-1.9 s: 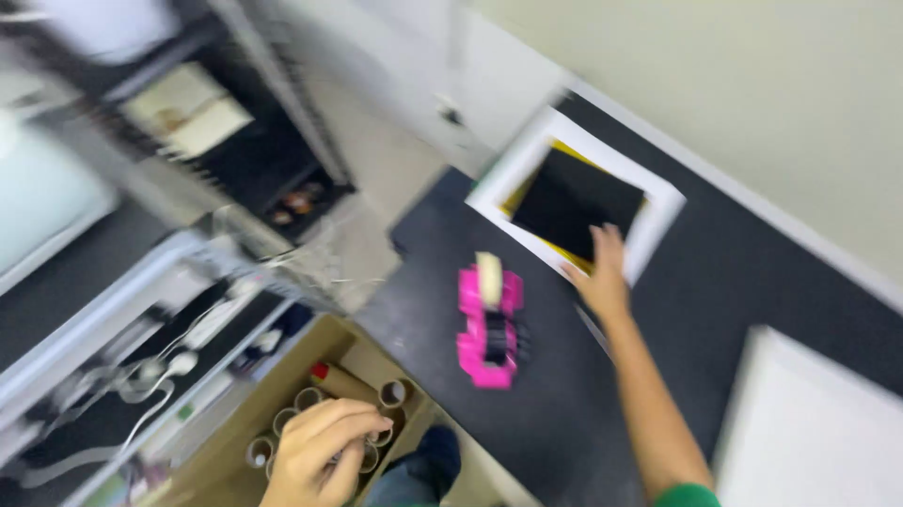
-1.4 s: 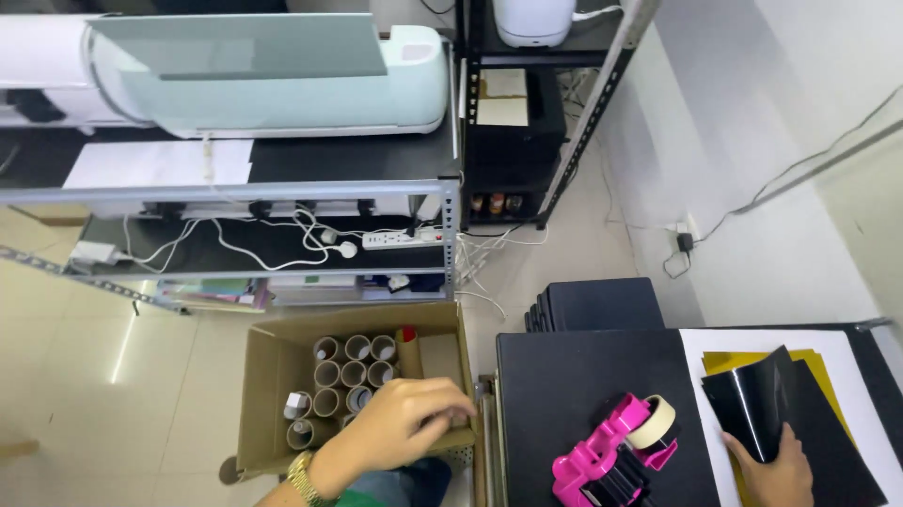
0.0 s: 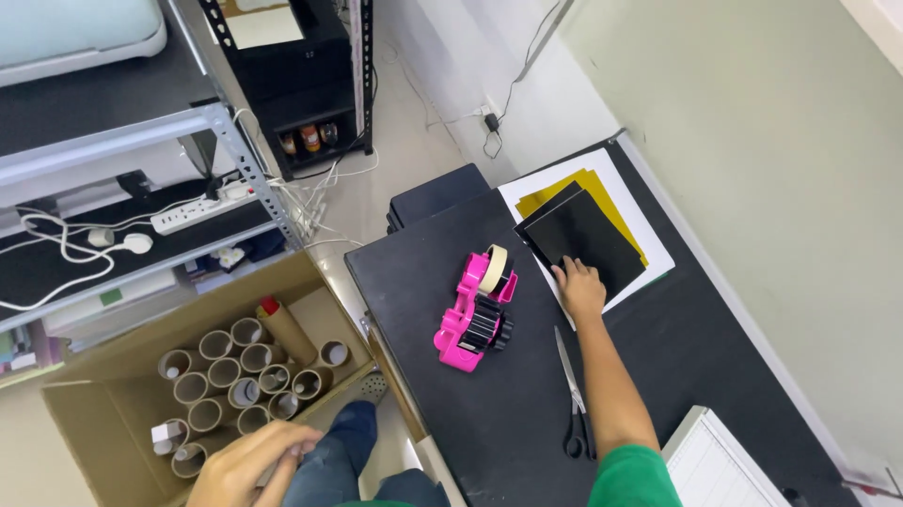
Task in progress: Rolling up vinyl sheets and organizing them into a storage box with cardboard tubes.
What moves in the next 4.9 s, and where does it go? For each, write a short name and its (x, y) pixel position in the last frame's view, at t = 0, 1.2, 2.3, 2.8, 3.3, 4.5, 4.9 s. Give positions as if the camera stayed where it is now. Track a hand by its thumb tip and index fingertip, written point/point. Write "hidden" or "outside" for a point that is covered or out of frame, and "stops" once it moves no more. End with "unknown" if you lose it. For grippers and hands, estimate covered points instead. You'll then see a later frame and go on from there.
glossy black vinyl sheet: (584, 251) outside (488, 445) (558, 449) (511, 459) outside outside
left hand: (292, 444)/(322, 438) outside (415, 380)/(405, 343) (474, 441)/(465, 371) (480, 493)/(470, 435) outside/(462, 489) outside/(452, 504)
right hand: (553, 265)/(565, 254) outside/(617, 495) (571, 473)/(584, 448) (596, 499)/(608, 489) (538, 481)/(578, 454) outside/(483, 496) outside/(470, 497)

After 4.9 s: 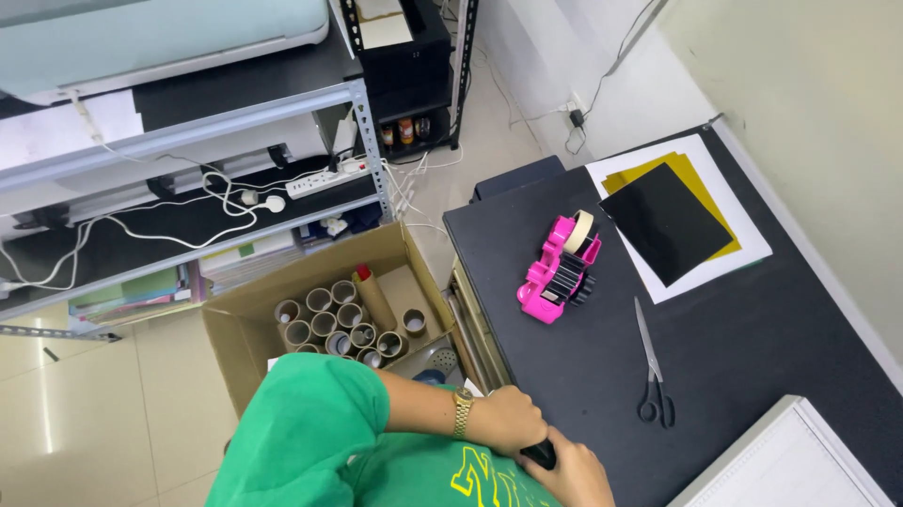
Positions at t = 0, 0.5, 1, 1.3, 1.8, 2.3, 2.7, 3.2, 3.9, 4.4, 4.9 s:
glossy black vinyl sheet: (535, 448) (534, 437) (530, 438) (532, 441) (533, 443) (534, 441) (536, 441) (541, 444) (558, 414) (555, 404) (553, 390)
left hand: (528, 451)/(524, 437) (533, 426)/(526, 428) (522, 439)/(524, 423) (524, 436)/(524, 430) (532, 435)/(532, 436) (526, 455)/(528, 434) (533, 442)/(533, 436) (539, 435)/(536, 435) (556, 402)/(557, 406) (543, 402)/(546, 392) (542, 395)/(549, 377)
right hand: (519, 456)/(540, 437) (518, 449)/(545, 451) (519, 456)/(542, 447) (526, 459)/(550, 444) (527, 458)/(543, 468) (523, 458)/(532, 457) (530, 461)/(538, 462) (531, 459)/(541, 463) (555, 438)/(572, 431) (549, 421)/(575, 405) (550, 414)/(573, 400)

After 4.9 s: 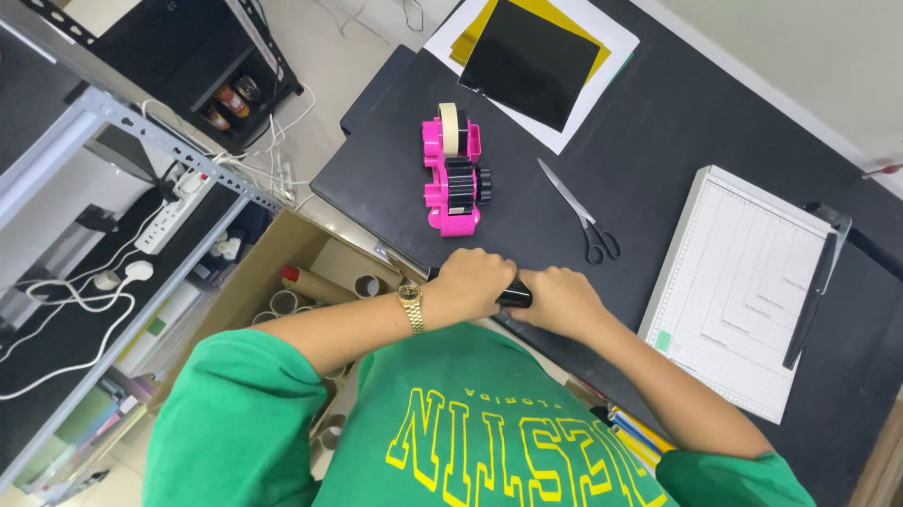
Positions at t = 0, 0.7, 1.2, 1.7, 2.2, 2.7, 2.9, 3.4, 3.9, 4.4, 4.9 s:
glossy black vinyl sheet: (505, 292) (504, 246) (541, 242) (502, 232) (499, 212) (510, 250) (445, 190) (388, 141) (376, 132) (471, 119) (425, 136)
left hand: (497, 303)/(496, 283) (499, 241)/(497, 235) (474, 155)/(496, 125) (542, 234)/(520, 231) (542, 221)/(517, 226) (541, 274)/(527, 259) (474, 148)/(450, 185) (337, 42)/(353, 93) (267, 51)/(366, 110) (394, 86)/(461, 70) (382, 67)/(435, 113)
right hand: (514, 312)/(528, 288) (520, 263)/(530, 269) (507, 310)/(532, 304) (461, 285)/(470, 286) (459, 271)/(465, 271) (528, 255)/(457, 166) (611, 186)/(588, 136) (465, 213)/(485, 203) (497, 262)/(458, 246) (499, 212)/(508, 201) (478, 254)/(460, 212)

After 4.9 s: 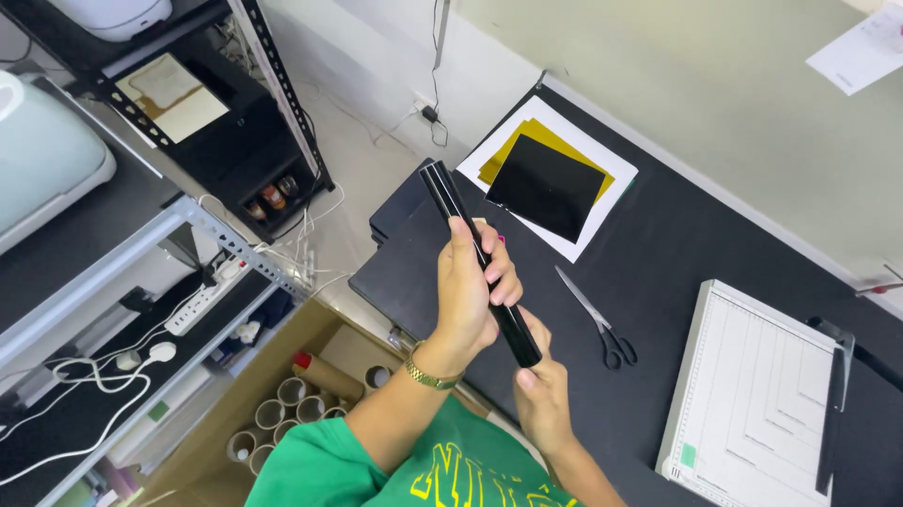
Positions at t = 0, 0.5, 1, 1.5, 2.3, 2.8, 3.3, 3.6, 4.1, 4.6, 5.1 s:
glossy black vinyl sheet: (481, 263) (484, 253) (474, 255) (502, 251) (637, 404) outside (605, 491) (577, 448) (598, 439) (582, 421) (605, 444)
small piece of masking tape: hidden hidden hidden hidden (676, 472) (676, 472) (676, 472) (669, 472) (642, 453) (609, 427) (635, 453)
left hand: (455, 213)/(493, 247) (451, 210)/(492, 243) (432, 208)/(480, 247) (473, 212)/(513, 255) (624, 366)/(658, 431) outside (609, 488)/outside (577, 451)/(570, 469) (592, 454)/(579, 456) (570, 439)/(567, 425) (586, 433)/(575, 466)
right hand: (524, 367)/(503, 325) (502, 339)/(522, 335) (491, 392)/(487, 330) (546, 382)/(539, 364) (663, 460)/(653, 456) outside (655, 488)/(632, 492) (636, 463)/(625, 465) (596, 446)/(589, 473) (571, 426)/(564, 451) (590, 449)/(577, 472)

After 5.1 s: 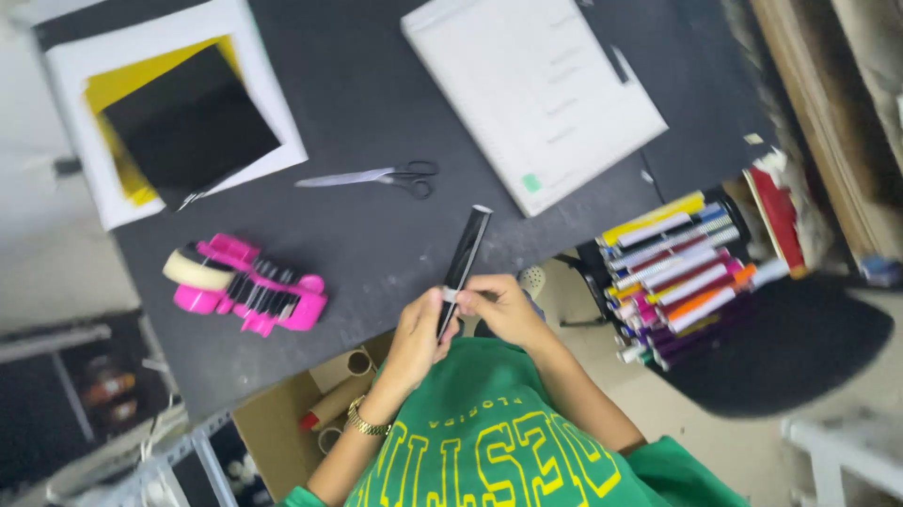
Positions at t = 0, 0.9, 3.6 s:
glossy black vinyl sheet: (460, 273) (704, 269) hidden
glossy black vinyl sheet: (190, 127) hidden (179, 72)
left hand: (438, 288)/(460, 314) (603, 277)/(593, 266) (218, 123)/(174, 125)
right hand: (456, 291)/(466, 314) (696, 264)/(696, 283) (553, 197)/(555, 188)

